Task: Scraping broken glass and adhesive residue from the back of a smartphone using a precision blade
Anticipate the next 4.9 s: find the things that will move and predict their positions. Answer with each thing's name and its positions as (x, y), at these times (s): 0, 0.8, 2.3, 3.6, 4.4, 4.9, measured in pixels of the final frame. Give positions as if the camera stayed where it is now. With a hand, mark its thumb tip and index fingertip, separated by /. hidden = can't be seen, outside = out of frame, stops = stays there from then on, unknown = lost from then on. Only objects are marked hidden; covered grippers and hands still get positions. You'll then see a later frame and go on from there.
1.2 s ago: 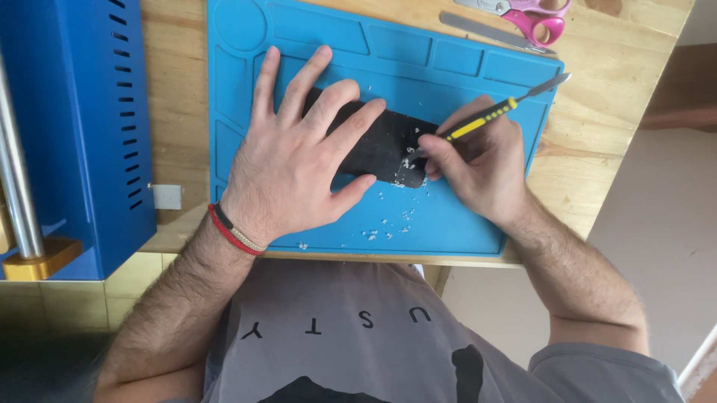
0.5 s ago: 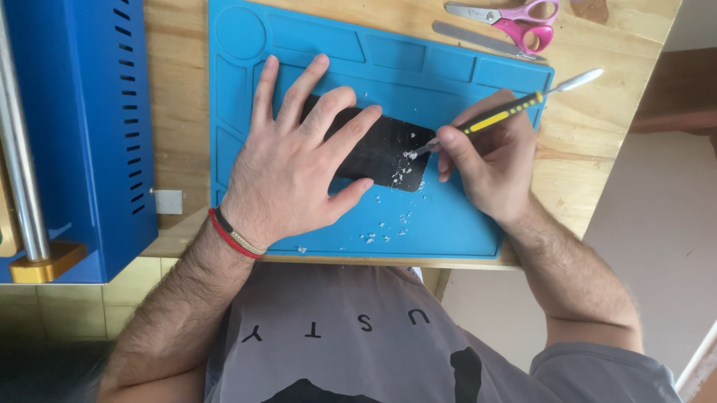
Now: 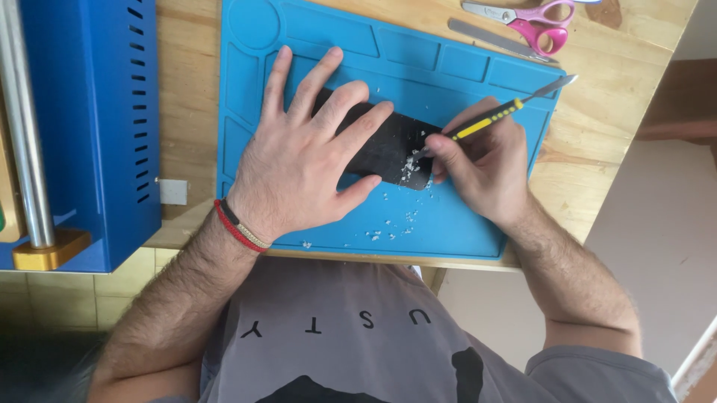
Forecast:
right hand: (430, 139)/(448, 136) (421, 151)/(431, 165) (430, 129)/(452, 129) (419, 151)/(432, 163) (428, 135)/(448, 134) (422, 142)/(436, 153)

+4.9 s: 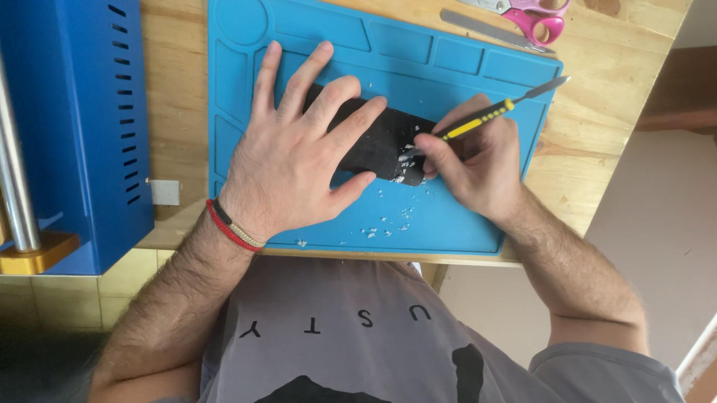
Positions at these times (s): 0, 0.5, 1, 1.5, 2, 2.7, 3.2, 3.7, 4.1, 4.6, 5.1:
yellow and black precision blade tool: (482, 118) (491, 108) (474, 120) (473, 121) (480, 114) (488, 107) (473, 122) (461, 134) (460, 134) (517, 106) (515, 130)
left hand: (372, 174)/(378, 103) (371, 175)/(378, 104) (373, 175)/(379, 103) (371, 175)/(377, 104) (372, 175)/(378, 104) (370, 175)/(377, 106) (370, 174)/(378, 105) (369, 174)/(376, 105) (370, 175)/(377, 104) (383, 187)/(402, 124) (374, 176)/(398, 130)
right hand: (417, 139)/(432, 149) (427, 124)/(449, 124) (412, 151)/(424, 159) (412, 149)/(425, 156) (416, 138)/(438, 135) (424, 126)/(448, 123) (410, 150)/(424, 163) (406, 166)/(417, 166) (403, 169)/(415, 164) (455, 111)/(468, 109) (448, 134)/(445, 135)

